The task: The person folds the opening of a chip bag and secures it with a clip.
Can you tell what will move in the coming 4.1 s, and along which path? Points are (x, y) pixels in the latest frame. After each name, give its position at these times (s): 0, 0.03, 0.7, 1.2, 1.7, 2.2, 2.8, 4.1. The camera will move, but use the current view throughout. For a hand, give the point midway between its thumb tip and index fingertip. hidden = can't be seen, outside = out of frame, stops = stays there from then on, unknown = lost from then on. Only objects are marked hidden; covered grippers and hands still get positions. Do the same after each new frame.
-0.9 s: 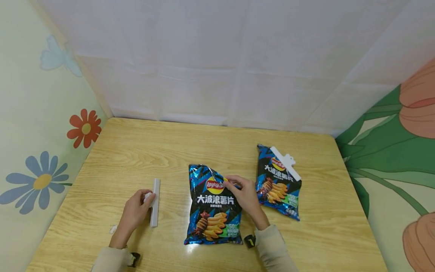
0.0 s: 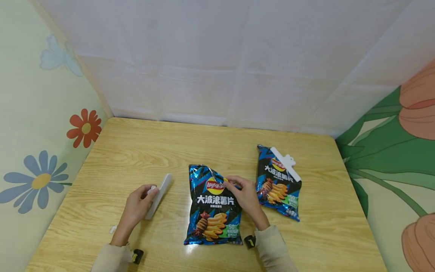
white bag clip: (158, 196) (158, 196) (161, 191) (163, 186) (167, 180) (173, 176) (180, 174) (189, 175)
blue and black Lay's chip bag: (213, 207) (213, 207) (213, 207) (213, 207) (213, 207) (213, 209) (212, 212) (210, 218)
left hand: (162, 189) (162, 188) (165, 184) (167, 178) (171, 174) (177, 171) (185, 169) (199, 171)
right hand: (230, 181) (230, 181) (230, 181) (229, 181) (229, 181) (229, 182) (227, 185) (222, 188)

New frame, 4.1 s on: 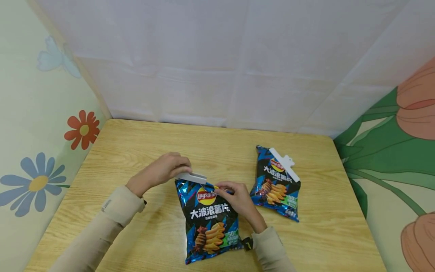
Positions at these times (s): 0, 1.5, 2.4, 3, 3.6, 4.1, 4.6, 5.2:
white bag clip: (188, 177) (194, 180) (193, 180) (193, 180) (197, 181) (206, 184) (210, 186) (213, 187)
left hand: (197, 173) (205, 174) (200, 178) (200, 177) (204, 177) (212, 180) (217, 183) (221, 185)
right hand: (221, 189) (228, 195) (235, 198) (237, 198) (236, 198) stops

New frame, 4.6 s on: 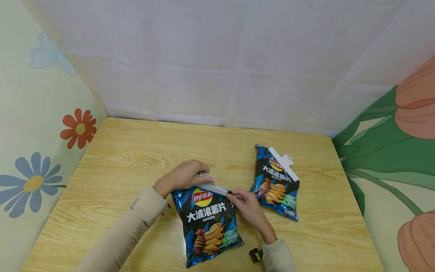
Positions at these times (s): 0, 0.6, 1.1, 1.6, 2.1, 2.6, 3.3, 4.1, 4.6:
white bag clip: (209, 186) (212, 187) (212, 187) (212, 185) (212, 180) (211, 173) (213, 160) (219, 144) (220, 141)
blue and black Lay's chip bag: (207, 221) (206, 221) (206, 220) (206, 218) (205, 214) (203, 203) (205, 188) (210, 169) (212, 165)
left hand: (216, 183) (220, 185) (221, 184) (220, 182) (222, 173) (222, 164) (212, 149) (207, 139) (207, 139)
right hand: (234, 197) (234, 195) (235, 194) (234, 193) (230, 187) (228, 180) (231, 168) (239, 154) (239, 150)

